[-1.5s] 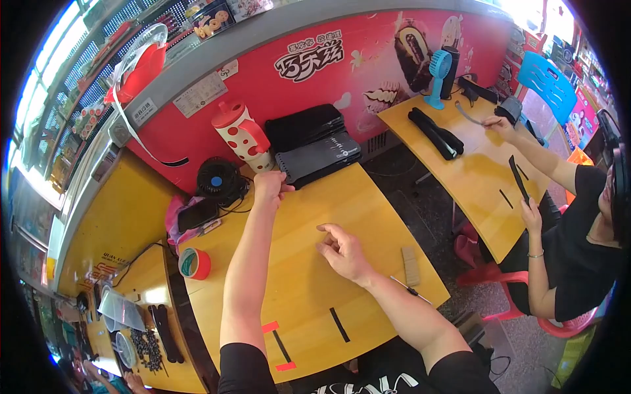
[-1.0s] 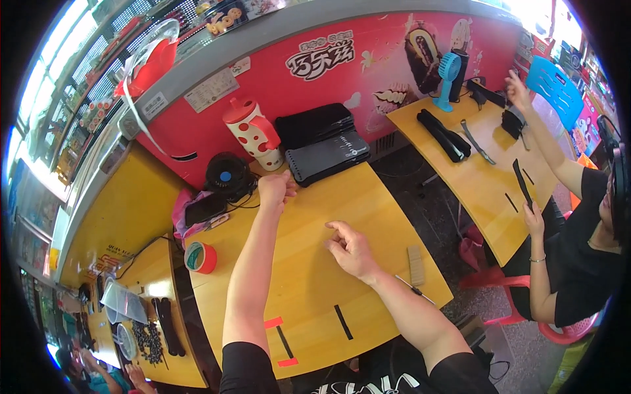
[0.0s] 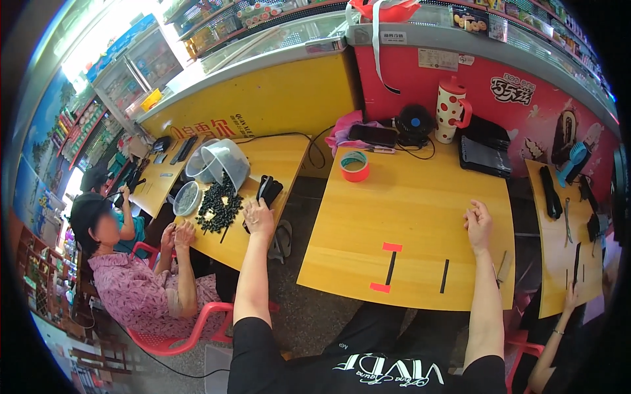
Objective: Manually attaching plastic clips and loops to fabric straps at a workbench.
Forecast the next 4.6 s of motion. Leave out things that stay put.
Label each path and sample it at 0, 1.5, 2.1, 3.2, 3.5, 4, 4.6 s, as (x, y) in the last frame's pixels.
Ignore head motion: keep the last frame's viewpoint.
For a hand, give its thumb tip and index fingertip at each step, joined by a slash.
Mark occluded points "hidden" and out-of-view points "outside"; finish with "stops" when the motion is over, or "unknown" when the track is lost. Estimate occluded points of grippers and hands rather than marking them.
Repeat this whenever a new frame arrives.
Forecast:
large bundle of black straps: (265, 197) (263, 201) (309, 243) (353, 311) (271, 209) (273, 188) (263, 202)
small stack of black straps: hidden hidden hidden hidden (455, 322) (400, 322) (401, 332)
left hand: (272, 211)/(261, 201) (259, 204)/(257, 200) (294, 248)/(302, 233) (346, 336)/(359, 314) (278, 226)/(270, 213) (283, 202)/(262, 178) (343, 251)/(347, 225)
right hand: (468, 210)/(469, 202) (469, 211)/(469, 204) (375, 253)/(374, 228) (391, 323)/(382, 315) (463, 339)/(445, 327) (403, 346)/(399, 332) (410, 349)/(415, 336)

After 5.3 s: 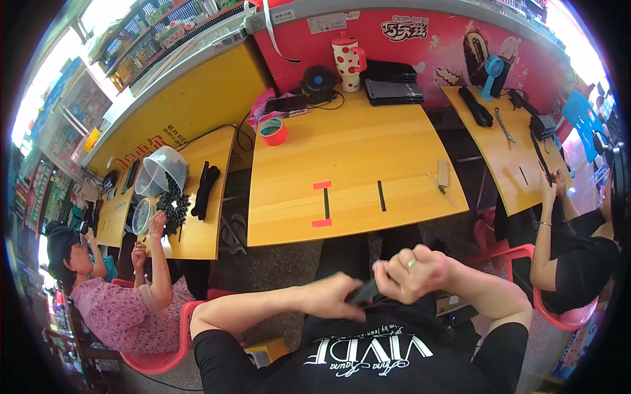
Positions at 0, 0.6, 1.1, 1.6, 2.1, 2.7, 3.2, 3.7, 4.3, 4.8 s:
small stack of black straps: (366, 292) (371, 265) (372, 269) (373, 272) (369, 254) (362, 255) (363, 257) (363, 257) (363, 254) (366, 249)
thin metal pick tool: (441, 189) (441, 189) (441, 189) (441, 189) (441, 189) (427, 192) (379, 240) stops
left hand: (365, 313)/(375, 297) (370, 283)/(379, 272) (350, 270)/(366, 249) (350, 276)/(360, 260) (374, 264)/(379, 246) (370, 251)/(375, 236) (371, 250)/(376, 241) (373, 251)/(375, 242) (371, 253)/(373, 243) (365, 247)/(372, 245)
right hand: (388, 265)/(385, 265) (395, 230)/(389, 230) (383, 286)/(383, 273) (375, 286)/(380, 277) (411, 216)/(410, 203) (434, 198)/(433, 195) (387, 247)/(383, 248) (382, 248)/(381, 245) (383, 247)/(385, 246) (383, 247)/(386, 245)

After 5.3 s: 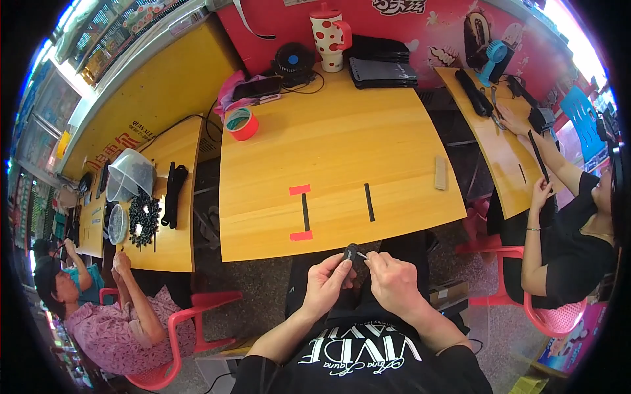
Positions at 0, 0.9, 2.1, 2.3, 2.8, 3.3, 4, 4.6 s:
small stack of black straps: (349, 262) (347, 268) (345, 264) (345, 263) (346, 268) (350, 286) (350, 279) (257, 220)
thin metal pick tool: (363, 256) (359, 264) (359, 258) (359, 258) (358, 262) (358, 273) (359, 315) (358, 358)
left hand: (348, 262)/(355, 258) (348, 272)/(349, 270) (346, 265)/(352, 265) (346, 265)/(353, 265) (352, 270)/(357, 262) (346, 264)/(362, 264) (347, 254)/(364, 252) (219, 179)/(235, 177)
right hand: (369, 264)/(373, 264) (366, 269)/(372, 269) (363, 265)/(371, 268) (363, 265)/(371, 268) (357, 267)/(373, 269) (358, 273)/(377, 273) (355, 273)/(379, 265) (354, 350)/(379, 332)

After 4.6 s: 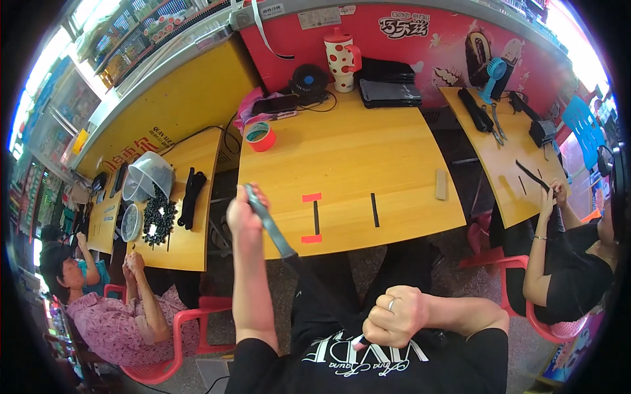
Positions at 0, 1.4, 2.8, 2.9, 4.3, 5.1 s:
small stack of black straps: (269, 225) (277, 257) (331, 276) (331, 275) (343, 257) (334, 249)
black strap with white logo: (330, 295) (353, 150) (348, 147) stops
thin metal pick tool: (359, 346) hidden (345, 245) (345, 245) hidden (347, 248)
left hand: (236, 185)/(251, 184) (264, 218)/(281, 222) (323, 234)/(344, 239) (323, 234)/(344, 239) (339, 262)/(337, 270) (332, 254)/(330, 261)
right hand: (356, 341)/(380, 323) (344, 134)/(345, 124) (358, 255)/(351, 246) (358, 256)/(351, 246) (366, 259)/(364, 251) (350, 249)/(355, 251)

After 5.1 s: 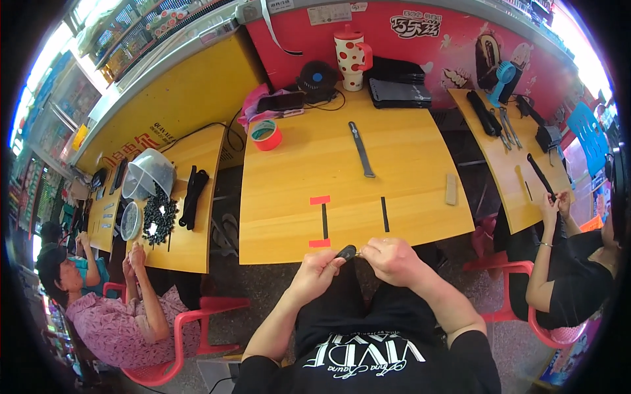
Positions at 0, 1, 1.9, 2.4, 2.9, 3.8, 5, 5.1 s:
small stack of black straps: (345, 255) (348, 247) (350, 254) (352, 271) (351, 280) (350, 269) (342, 284) (347, 284)
thin metal pick tool: (359, 255) hidden hidden hidden hidden hidden (350, 300) (360, 280)
left hand: (343, 261)/(340, 268) (346, 254)/(343, 246) (347, 260)/(349, 254) (349, 262)/(360, 259) (337, 253)/(357, 249) (345, 267)/(348, 267) (330, 250)/(347, 251) (335, 248)/(355, 249)
right hand: (362, 256)/(367, 258) (358, 251)/(365, 256) (355, 258)/(367, 262) (355, 258)/(360, 269) (358, 259)/(366, 261) (353, 279)/(371, 279) (352, 298)/(368, 297) (359, 279)/(372, 281)

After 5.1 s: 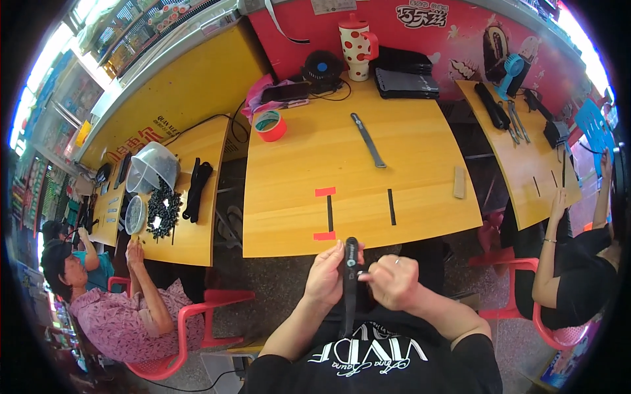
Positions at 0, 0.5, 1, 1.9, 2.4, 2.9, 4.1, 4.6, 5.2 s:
small stack of black straps: (350, 279) (320, 242) (279, 202) (281, 182) (281, 182) (281, 182) (281, 182) (281, 182) (282, 201)
black strap with white logo: hidden (331, 300) (348, 322) (330, 142) (334, 143) (334, 132) (351, 136) (351, 133) (357, 134)
thin metal pick tool: (363, 275) (351, 319) (378, 261) (406, 183) (404, 184) (406, 184) (403, 183) (404, 182) (408, 179)
left hand: (338, 241)/(358, 243) (312, 212)/(326, 216) (273, 166)/(269, 164) (329, 131)/(330, 136) (342, 135)/(336, 124) (378, 156)/(363, 132) (378, 152)/(369, 126) (376, 146)/(371, 124) (287, 172)/(270, 173)
right hand: (362, 274)/(376, 275) (350, 320)/(370, 312) (371, 320)/(387, 312) (405, 184)/(414, 190) (408, 187)/(413, 190) (408, 188)/(413, 190) (408, 186)/(411, 189) stops

